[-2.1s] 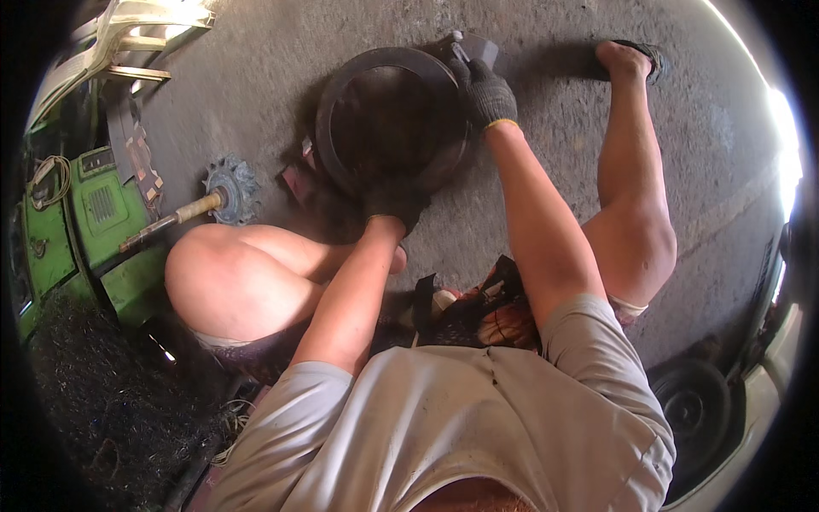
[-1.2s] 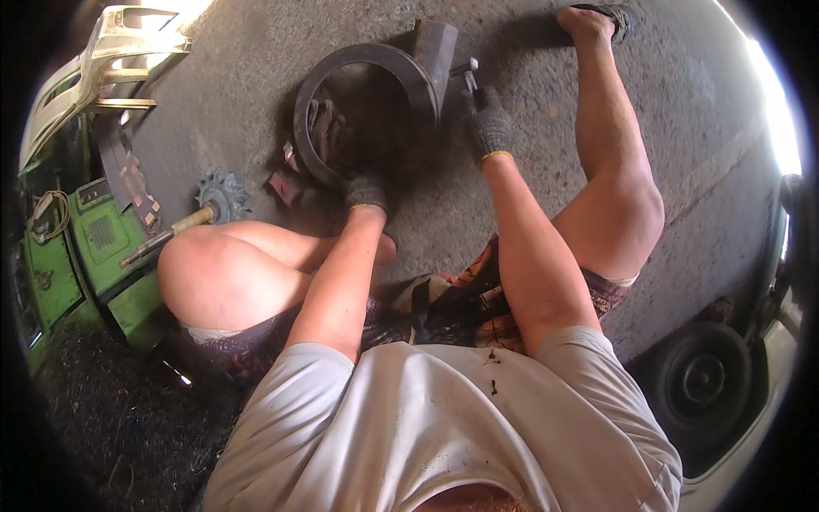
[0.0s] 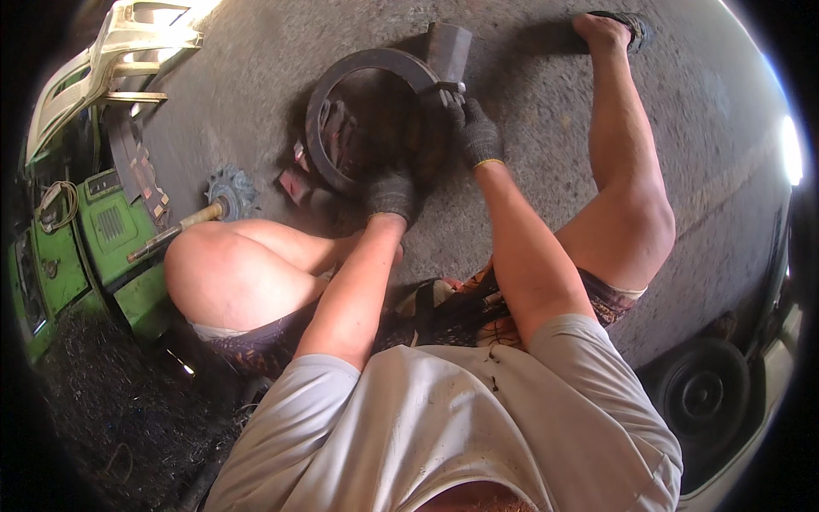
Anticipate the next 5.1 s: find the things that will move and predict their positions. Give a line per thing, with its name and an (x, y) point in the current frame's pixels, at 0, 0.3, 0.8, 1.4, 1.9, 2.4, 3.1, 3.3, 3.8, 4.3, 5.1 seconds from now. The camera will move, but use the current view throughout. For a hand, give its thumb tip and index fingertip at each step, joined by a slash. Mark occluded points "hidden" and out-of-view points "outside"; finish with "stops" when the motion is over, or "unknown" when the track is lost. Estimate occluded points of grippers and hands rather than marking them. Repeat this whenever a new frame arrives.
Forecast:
ball-peen hammer: (457, 97) (462, 70) (452, 75) (459, 87) (463, 81) (459, 85) (469, 72) (468, 72) (515, 79) (471, 111) (467, 87)
left hand: (413, 176)/(398, 155) (426, 167)/(416, 152) (431, 160)/(426, 144) (421, 172)/(419, 173) (419, 164)/(420, 158) (419, 162)/(417, 157) (423, 135)/(420, 104) (435, 136)/(433, 109) (428, 142)/(419, 118) (402, 145)/(396, 138) (398, 180)/(402, 174)
right hand: (453, 102)/(462, 105) (456, 83)/(466, 84) (450, 84)/(463, 83) (456, 94)/(467, 90) (456, 93)/(467, 90) (454, 90)/(465, 93) (461, 83)/(473, 90) (459, 83)/(471, 89) (500, 73)/(494, 78) (459, 125)/(470, 126) (459, 103)/(473, 105)

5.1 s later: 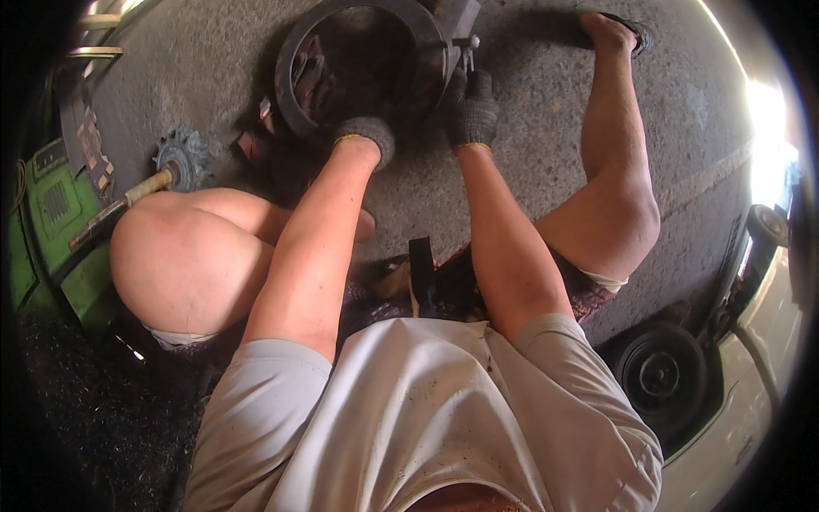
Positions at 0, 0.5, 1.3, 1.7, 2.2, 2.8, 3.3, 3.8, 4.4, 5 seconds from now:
large dark metal ring: (361, 72) (360, 73) (361, 72) (360, 73) (361, 71) (361, 70) (359, 71) (360, 68) (346, 82) (343, 81)
ball-peen hammer: (467, 58) (459, 59) (458, 59) (462, 62) (473, 73) (471, 91) (470, 84) (471, 92) (483, 63) (448, 61)
left hand: (369, 148)/(372, 142) (367, 145)/(368, 138) (370, 144)/(372, 138) (383, 134)/(377, 127) (372, 139)/(373, 128) (379, 134)/(376, 119) (382, 137)/(374, 122) (373, 129)/(379, 95) (362, 131)/(362, 113) (386, 121)/(385, 98)
right hand: (458, 72)/(468, 77) (450, 72)/(461, 79) (453, 75)/(465, 84) (453, 76)/(463, 82) (459, 79)/(469, 83) (459, 95)/(464, 98) (455, 94)/(458, 92) (453, 97)/(466, 95) (459, 68)/(453, 71) (437, 80)/(448, 83)

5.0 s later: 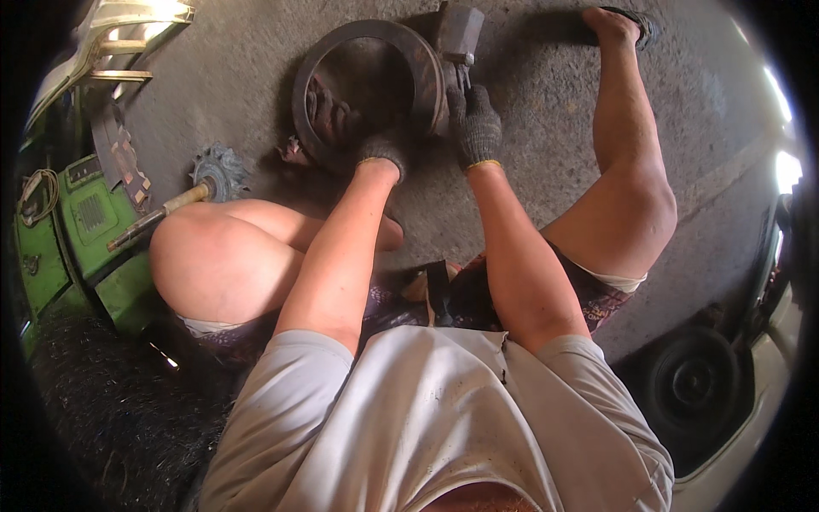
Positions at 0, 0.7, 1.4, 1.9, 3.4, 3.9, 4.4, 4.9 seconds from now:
ball-peen hammer: (462, 73) (463, 94) (464, 104) (471, 102) (468, 107) (471, 99) (467, 93) (464, 98)
left hand: (410, 134)/(409, 113) (415, 134)/(410, 120) (414, 146)/(411, 135) (418, 142)/(417, 129) (413, 138)/(411, 123) (415, 140)/(414, 133) (415, 139)/(413, 118) (412, 147)/(411, 132)
right hand: (452, 92)/(465, 94) (454, 107)/(469, 112) (453, 117)/(467, 121) (456, 113)/(466, 108) (459, 112)/(463, 113) (460, 108)/(459, 107) (461, 100)/(460, 104) (458, 104)/(459, 112)

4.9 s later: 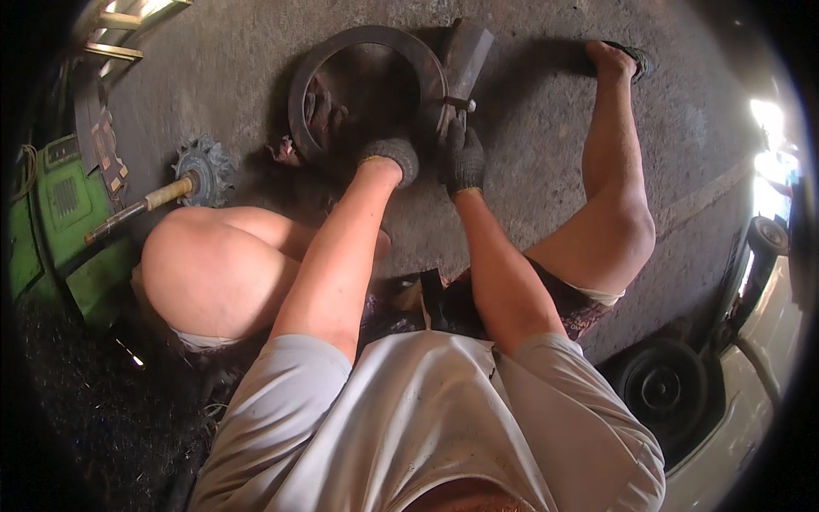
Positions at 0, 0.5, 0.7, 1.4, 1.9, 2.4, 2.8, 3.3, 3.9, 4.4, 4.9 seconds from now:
ball-peen hammer: (461, 115) (462, 114) (469, 104) (462, 90) (458, 73) (460, 65) (456, 59) (444, 50) (441, 47) (442, 49) (629, 41)
left hand: (404, 158)/(403, 142) (409, 152)/(407, 137) (411, 154)/(409, 142) (405, 156)/(405, 145) (407, 153)/(406, 141) (406, 163)/(403, 152) (408, 154)/(404, 141) (409, 156)/(404, 141) (413, 163)/(405, 141) (418, 161)/(410, 140) (406, 156)/(394, 126)
right hand: (456, 120)/(453, 128) (459, 118)/(460, 122) (458, 111)/(457, 115) (458, 95)/(459, 106) (457, 80)/(459, 94) (450, 79)/(463, 84) (451, 79)/(461, 78) (444, 67)/(452, 65) (440, 66)/(448, 60) (440, 64)/(449, 64) (608, 52)/(600, 63)

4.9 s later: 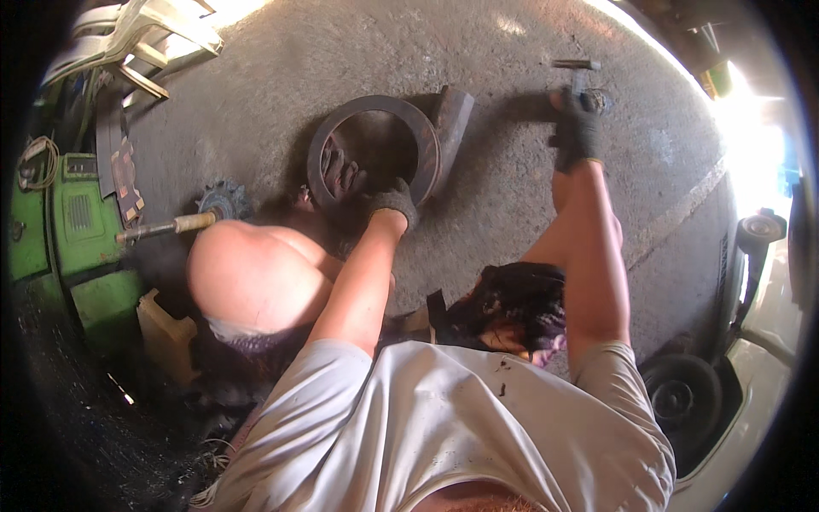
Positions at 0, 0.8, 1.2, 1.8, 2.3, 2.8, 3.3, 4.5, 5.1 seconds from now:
left hand: (407, 205)/(397, 179) (326, 48)/(333, 59) (150, 69)/(161, 44) (358, 84)/(330, 38) (408, 157)/(388, 140) (415, 132)/(400, 143) (377, 205)/(366, 186) (415, 192)/(392, 176) (437, 180)/(408, 164)
right hand: (561, 94)/(558, 105) (536, 321)/(534, 309) (539, 282)/(543, 265) (532, 272)/(537, 251) (534, 304)/(535, 293) (487, 226)/(487, 227) (488, 225)/(488, 227) (523, 298)/(522, 294) (533, 341)/(533, 338)

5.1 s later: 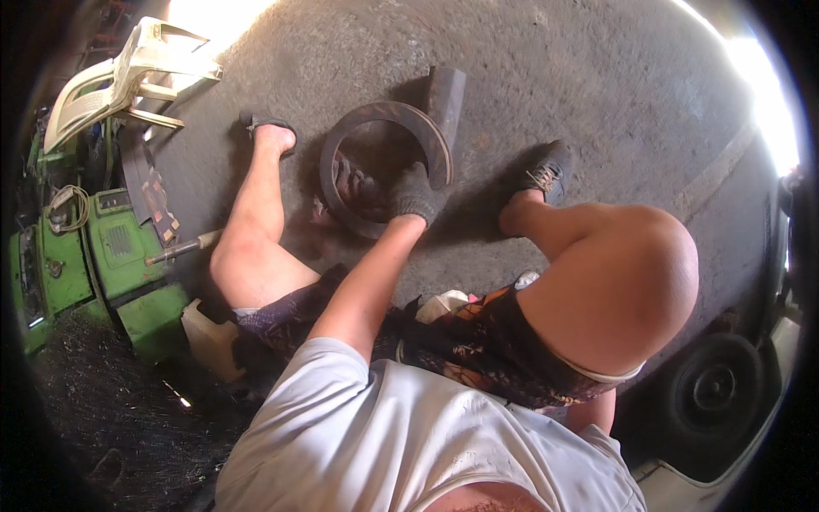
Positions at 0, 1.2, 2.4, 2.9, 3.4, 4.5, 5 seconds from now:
large dark metal ring: (386, 170) (387, 171) (383, 161) (369, 149) (360, 145) (384, 173) (386, 175)
ball-peen hammer: hidden (464, 62) (487, 106) (478, 136) (492, 68) (479, 137) (436, 106)
long steel block: (445, 113) (445, 113) (436, 116) (434, 107) (429, 110) (423, 123) (423, 123)
left hand: (452, 184)/(422, 169) (450, 202)/(410, 180) (439, 162)/(428, 158) (412, 144)/(403, 137) (398, 136)/(388, 131) (454, 186)/(423, 170) (456, 184)/(443, 171)
right hand: (567, 346)/(568, 343) (457, 87)/(468, 89) (470, 133)/(477, 133) (460, 154)/(468, 162) (480, 96)/(482, 91) (479, 158)/(486, 148) (438, 121)/(444, 111)

